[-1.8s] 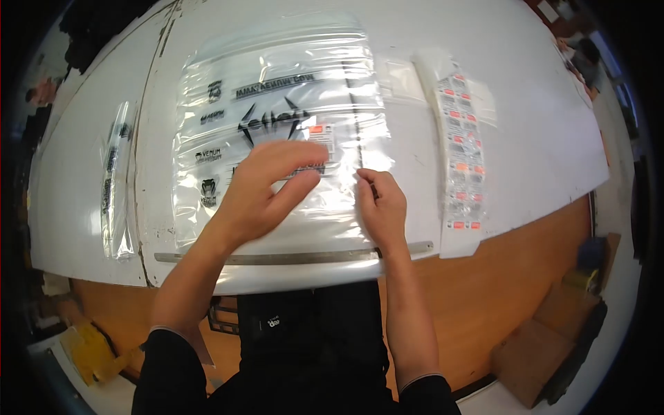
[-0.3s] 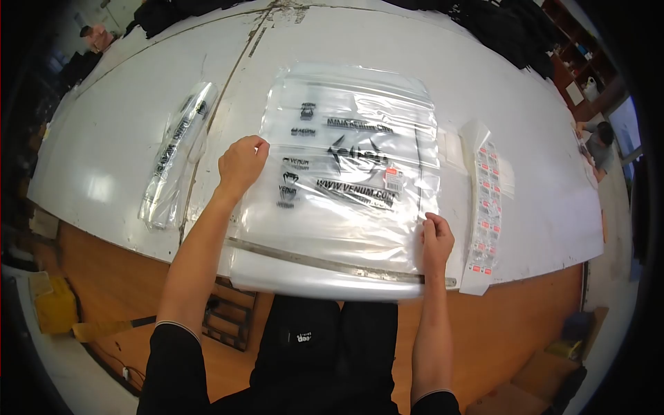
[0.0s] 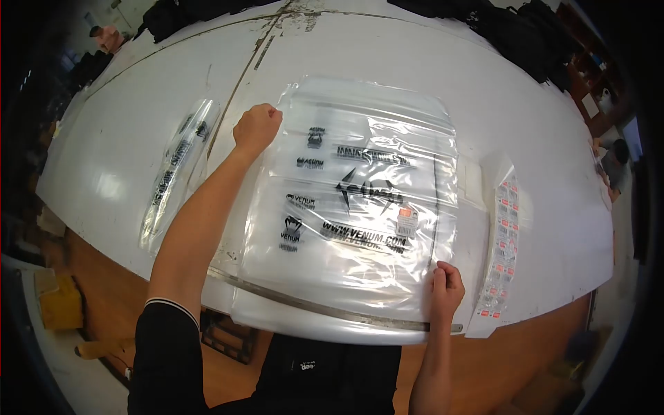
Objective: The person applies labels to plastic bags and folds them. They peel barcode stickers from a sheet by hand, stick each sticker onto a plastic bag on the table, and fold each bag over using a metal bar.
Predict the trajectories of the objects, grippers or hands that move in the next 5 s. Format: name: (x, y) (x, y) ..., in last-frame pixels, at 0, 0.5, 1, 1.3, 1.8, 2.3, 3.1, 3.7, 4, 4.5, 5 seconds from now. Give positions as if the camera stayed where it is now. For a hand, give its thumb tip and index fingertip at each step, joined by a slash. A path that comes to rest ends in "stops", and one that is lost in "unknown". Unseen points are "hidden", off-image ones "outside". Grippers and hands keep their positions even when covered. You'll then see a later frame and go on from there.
clear printed plastic bag: (353, 197) (359, 192) (361, 189) (359, 187) (358, 187) (359, 185) (363, 240) (353, 277) (347, 294) (342, 328) (334, 332)
left hand: (277, 114)/(273, 117) (298, 86)/(296, 88) (301, 79)/(297, 81) (299, 73)/(296, 75) (305, 78)/(303, 74) (309, 69)/(304, 67) (272, 236)/(284, 234) (258, 300)/(262, 293) (249, 309)/(257, 299) (248, 339)/(251, 333) (246, 339)/(252, 332)
right hand: (439, 270)/(439, 264) (438, 280)/(435, 276) (439, 275)/(436, 271) (437, 275)/(434, 271) (436, 275)/(434, 270) (438, 273)/(436, 268) (463, 268)/(460, 259) (393, 325)/(419, 294) (401, 325)/(406, 317) (389, 375)/(389, 375) (376, 369)/(377, 367)

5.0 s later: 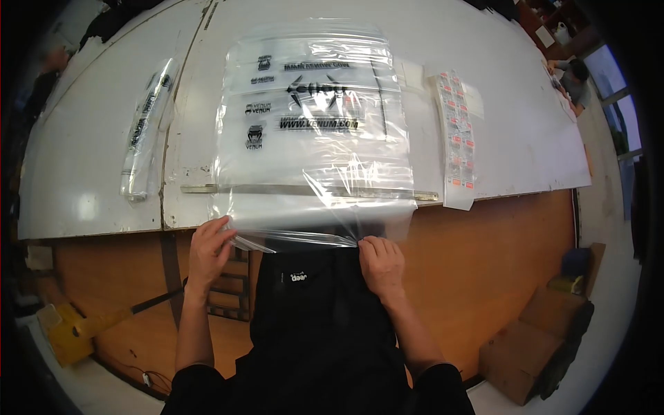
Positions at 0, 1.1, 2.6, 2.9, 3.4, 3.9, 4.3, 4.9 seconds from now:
long flat metal bar: (309, 191) (309, 190) (308, 284) (312, 216) (315, 172) (314, 180) stops
left hand: (229, 244)/(233, 231) (229, 254)/(227, 250) (220, 286)/(202, 280) (203, 221)/(184, 224) (220, 173)/(208, 176) (210, 188)/(206, 177) (273, 197)/(276, 190) (448, 218)/(457, 207)
right hand: (364, 248)/(364, 243) (419, 199)/(419, 187) (402, 285)/(412, 275) (429, 216)/(438, 206) (412, 175)/(413, 170) (428, 190)/(430, 176) (473, 209)/(471, 206) (460, 217)/(459, 214)

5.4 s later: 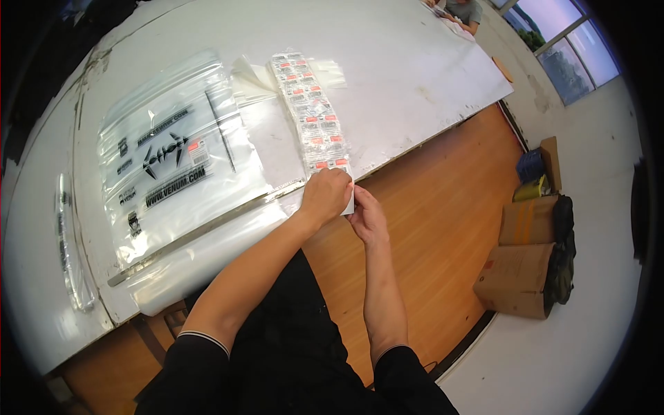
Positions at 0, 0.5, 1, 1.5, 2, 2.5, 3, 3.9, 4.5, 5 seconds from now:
barcode sticker: hidden hidden hidden hidden (327, 172) (306, 206) (292, 235) (297, 254) (285, 249) (269, 251)
left hand: (349, 185)/(346, 184) (354, 184)/(347, 183) (351, 183)/(346, 184) (346, 177)/(343, 180) (314, 167)/(311, 172) (289, 205)/(295, 208) (277, 234)/(283, 232) (288, 262)/(287, 257) (278, 251)/(272, 233) (269, 248)/(263, 229)
right hand: (358, 186)/(348, 183) (360, 185)/(351, 183) (357, 185)/(348, 184) (358, 189)/(350, 188) (357, 193)/(351, 192) (365, 204)/(362, 201) (326, 227)/(314, 226) (321, 242)/(312, 234) (302, 247)/(302, 235) (290, 250)/(290, 238)

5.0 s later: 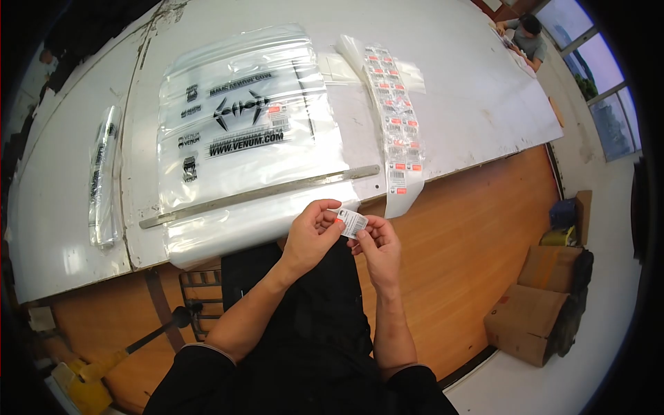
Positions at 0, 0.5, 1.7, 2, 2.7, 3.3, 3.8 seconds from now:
barcode sticker: (351, 223) (348, 222) (272, 109) (277, 119) (284, 123) (285, 124) hidden
left hand: (342, 223)/(339, 203) (340, 224)/(337, 205) (267, 104)/(271, 92) (271, 115)/(277, 100) (276, 121)/(282, 105) (278, 122)/(284, 105) (277, 129)/(286, 113)
right hand: (360, 229)/(361, 219) (356, 231)/(358, 217) (266, 152)/(272, 126) (283, 157)/(289, 134) (283, 157)/(289, 133) (284, 158)/(290, 134) (291, 160)/(296, 136)

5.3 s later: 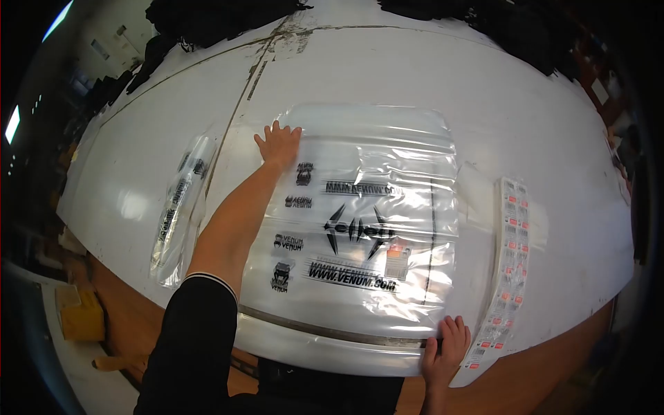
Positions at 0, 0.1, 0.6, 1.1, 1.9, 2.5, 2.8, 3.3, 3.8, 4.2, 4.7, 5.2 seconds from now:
clear printed plastic bag: (355, 228) (355, 228) (354, 230) (351, 226) (342, 245) (345, 251) (342, 270) (340, 282) (333, 282) (324, 309) (333, 357) (329, 364)
left hand: (295, 132)/(287, 134) (298, 133)/(293, 136) (306, 118)/(300, 118) (310, 136)/(312, 139) (282, 334)/(281, 328) (295, 347)/(297, 341) (291, 364)/(296, 365) (285, 374)/(285, 377) (289, 374)/(289, 376) (269, 371)/(271, 376) (255, 372)/(258, 376) (243, 366)/(249, 367)
right hand: (432, 339)/(444, 324) (432, 339)/(444, 324) (433, 338)/(443, 324) (433, 339)/(442, 326) (432, 341)/(439, 330) (435, 334)/(441, 321) (402, 334)/(420, 316) (353, 262)/(327, 244) (334, 250)/(310, 238) (382, 279)/(384, 273) (425, 373)/(424, 372) (408, 389)/(412, 389)

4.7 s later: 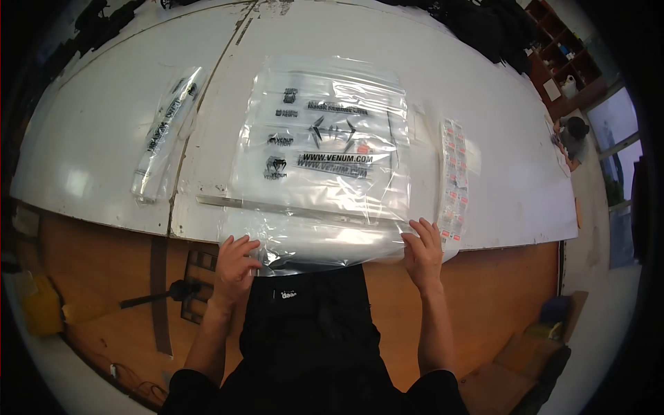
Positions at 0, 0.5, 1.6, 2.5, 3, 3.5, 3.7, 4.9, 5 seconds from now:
long flat metal bar: (311, 214) (311, 214) (324, 218) (315, 300) (320, 219) (332, 229) stops
left hand: (251, 265)/(256, 264) (235, 267)/(242, 264) (228, 211)/(228, 198) (210, 296)/(211, 292) (219, 209)/(219, 204) (225, 216)/(226, 211) (229, 224)/(232, 218) (442, 253)/(436, 250) (441, 252)/(435, 249)
right hand: (406, 241)/(406, 237) (393, 266)/(397, 263) (415, 235)/(414, 222) (413, 294)/(410, 293) (416, 224)/(414, 222) (427, 235)/(425, 231) (454, 254)/(460, 247) (444, 258)/(443, 246) (444, 257)/(443, 245)

